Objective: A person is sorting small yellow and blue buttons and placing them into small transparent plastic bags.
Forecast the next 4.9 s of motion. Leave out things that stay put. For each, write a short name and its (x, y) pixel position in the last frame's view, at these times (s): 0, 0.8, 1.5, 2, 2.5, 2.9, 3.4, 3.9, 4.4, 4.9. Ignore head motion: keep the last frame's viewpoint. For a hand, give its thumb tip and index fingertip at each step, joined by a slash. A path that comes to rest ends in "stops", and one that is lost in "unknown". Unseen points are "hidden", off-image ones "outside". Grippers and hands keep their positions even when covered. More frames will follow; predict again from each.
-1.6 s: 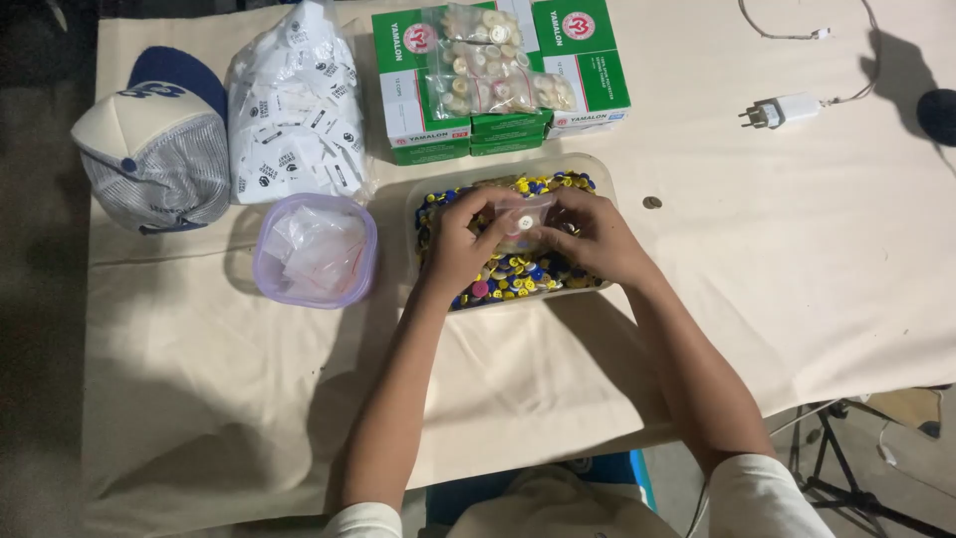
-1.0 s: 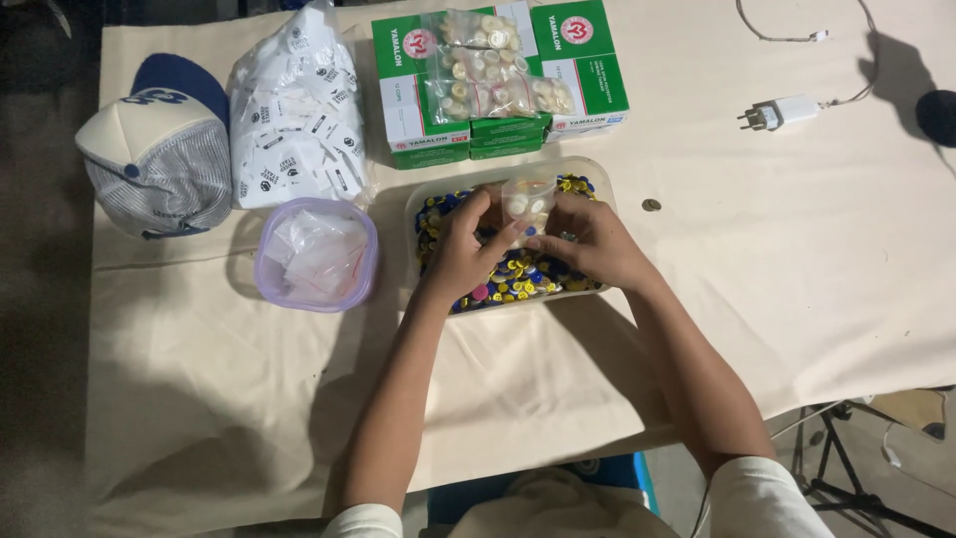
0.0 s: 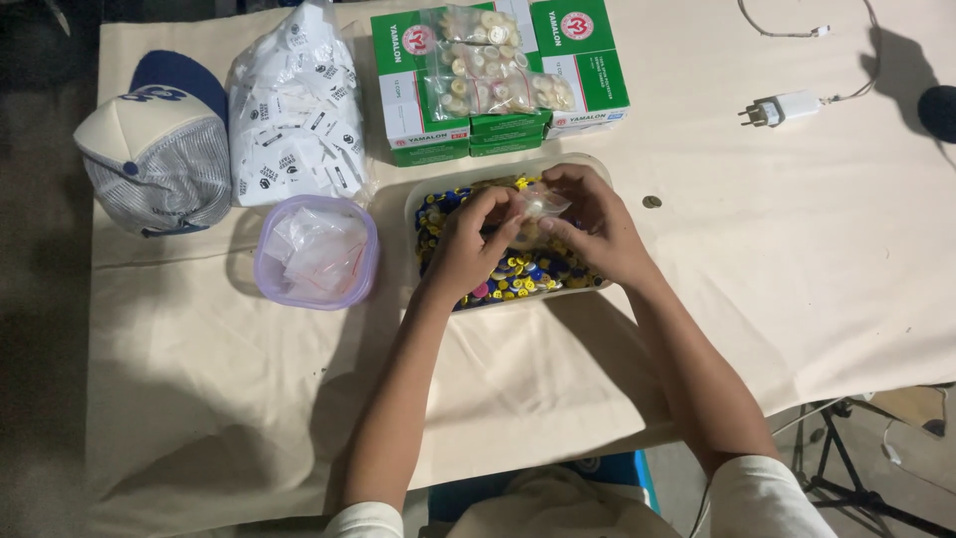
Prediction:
small clear bag of cream buttons: (538, 211) (531, 223) (513, 209) (530, 219) (526, 220) (531, 211) (529, 205) (529, 207) stops
left hand: (522, 214)/(520, 209) (533, 225)/(526, 204) (513, 205)/(507, 207) (526, 217)/(527, 213) (527, 230)/(531, 204) (532, 231)/(516, 220) (542, 224)/(517, 213) (534, 227)/(516, 221) (530, 233)/(521, 217) (529, 238)/(527, 201)
right hand: (542, 217)/(547, 176) (545, 215)/(542, 208) (577, 204)/(566, 178) (541, 227)/(541, 187) (534, 230)/(534, 218) (540, 224)/(553, 175) (529, 237)/(546, 234) (529, 239)/(537, 226) (532, 242)/(552, 235) (538, 225)/(541, 197)

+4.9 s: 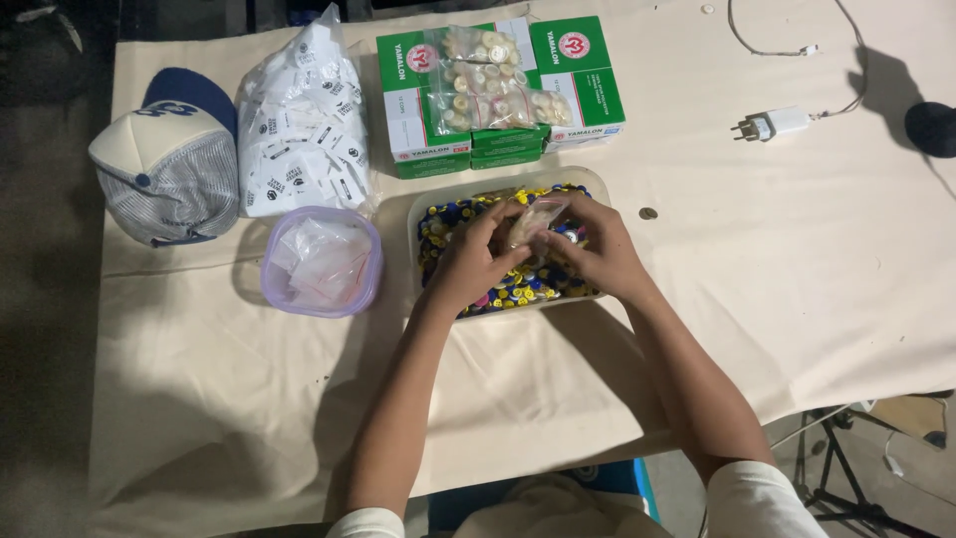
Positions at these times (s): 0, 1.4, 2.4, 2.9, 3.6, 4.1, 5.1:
small clear bag of cream buttons: (532, 223) (524, 234) (505, 217) (517, 230) (577, 53) (554, 54) (532, 77)
left hand: (529, 247)/(526, 211) (521, 240)/(529, 217) (509, 214)/(505, 204) (517, 218)/(524, 215) (526, 235)/(526, 238) (528, 235)/(527, 236) (408, 233)/(404, 217)
right hand: (537, 235)/(540, 208) (536, 238)/(533, 229) (548, 228)/(539, 222) (520, 260)/(533, 229) (574, 85)/(601, 77) (554, 86)/(567, 65) (570, 216)/(560, 200)

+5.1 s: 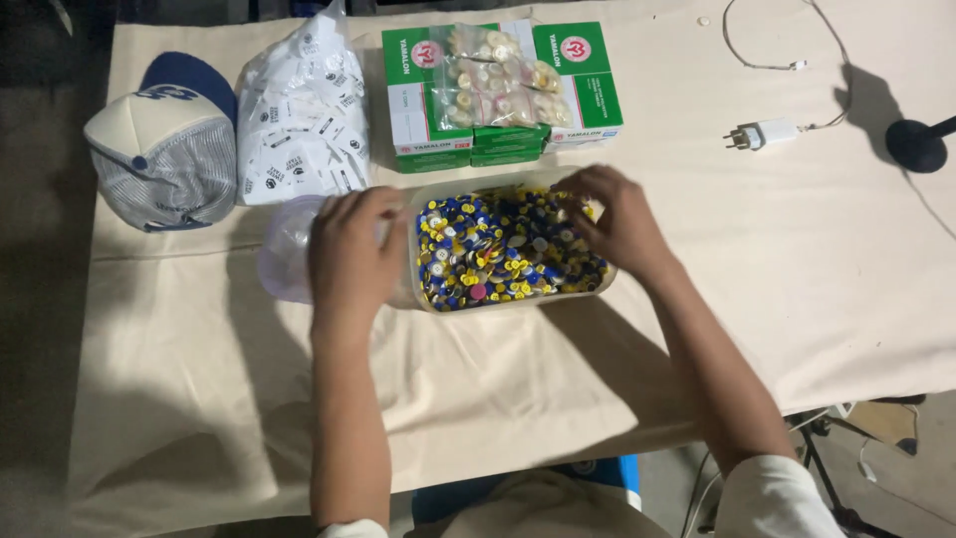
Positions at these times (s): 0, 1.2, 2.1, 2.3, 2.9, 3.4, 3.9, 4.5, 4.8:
small clear zip bag: hidden (479, 204) (500, 231) (507, 239) (505, 225) (499, 220) stops
left hand: (404, 219)/(401, 203) (483, 214)/(476, 216) (511, 229)/(496, 189) (492, 225)/(492, 220) (469, 203)/(474, 196) (463, 198)/(465, 189) (444, 192)/(448, 175) (454, 198)/(452, 178) (470, 198)/(462, 171)
right hand: (565, 207)/(555, 191) (506, 240)/(504, 227) (526, 216)/(522, 227) (530, 218)/(527, 230) (545, 210)/(529, 214) (535, 200)/(522, 206) (531, 205)/(526, 209) stops

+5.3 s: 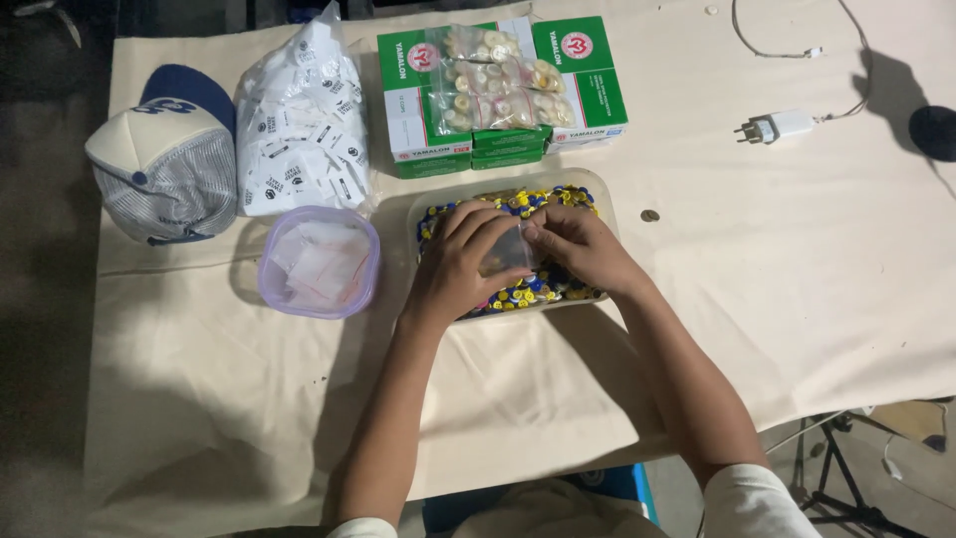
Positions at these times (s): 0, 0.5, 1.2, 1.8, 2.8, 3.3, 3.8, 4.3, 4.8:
small clear zip bag: (506, 251) (509, 244) (507, 241) (506, 242) (502, 243) (503, 243) (512, 238) (502, 223) (462, 222)
left hand: (531, 270)/(520, 219) (525, 257)/(518, 221) (519, 250)/(517, 220) (501, 240)/(508, 232) (518, 253)/(517, 214) (510, 260)/(514, 216) (503, 237)/(508, 237) (514, 237)/(483, 185) (488, 218)/(463, 186)
right hand: (528, 231)/(524, 239) (535, 220)/(526, 234) (529, 233)/(526, 235) (514, 237)/(523, 226) (523, 241)/(521, 243) (520, 249)/(519, 242) (529, 233)/(533, 247) (536, 214)/(531, 224) (517, 229)/(536, 194)

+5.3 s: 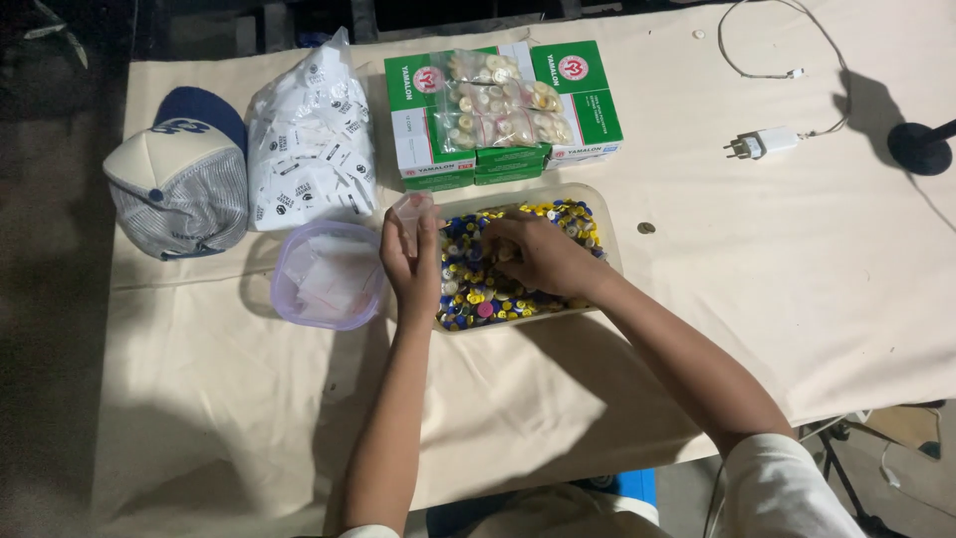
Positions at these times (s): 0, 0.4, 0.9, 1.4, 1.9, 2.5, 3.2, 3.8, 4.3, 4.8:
small clear zip bag: (414, 218) (414, 218) (413, 218) (416, 217) (413, 217) (414, 217) (407, 218) (413, 219) (444, 228) (470, 235)
left hand: (425, 210)/(423, 197) (425, 211)/(421, 196) (431, 210)/(424, 197) (430, 211)/(424, 198) (428, 209)/(422, 196) (432, 211)/(426, 198) (423, 211)/(418, 199) (426, 214)/(423, 204) (465, 221)/(448, 202) (495, 230)/(473, 210)
right hand: (503, 264)/(481, 234) (484, 261)/(470, 223) (524, 269)/(500, 239) (489, 267)/(469, 250) (458, 295)/(456, 225) (503, 256)/(470, 241) (443, 325)/(438, 272) (523, 231)/(510, 227) (523, 251)/(498, 233) (511, 257)/(506, 248)

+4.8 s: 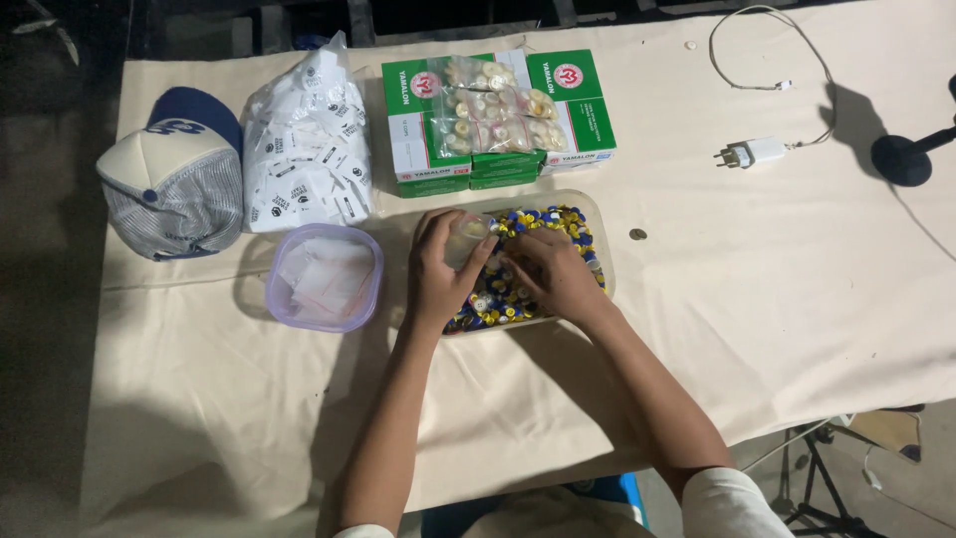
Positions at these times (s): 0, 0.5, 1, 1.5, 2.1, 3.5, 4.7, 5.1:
small clear zip bag: (466, 239) (476, 240) (451, 232) (469, 240) (483, 249) (516, 211) (407, 220) (388, 225)
left hand: (491, 235)/(469, 215) (503, 243)/(481, 218) (478, 229)/(453, 201) (494, 240)/(474, 212) (490, 254)/(489, 221) (503, 250)/(488, 210) (385, 220)/(410, 192) (366, 238)/(375, 205)
right hand: (506, 261)/(501, 252) (514, 260)/(506, 260) (536, 258)/(521, 236) (528, 247)/(518, 240) (503, 240)/(502, 233) (521, 238)/(541, 246) (516, 285)/(488, 246) (473, 295)/(461, 250)

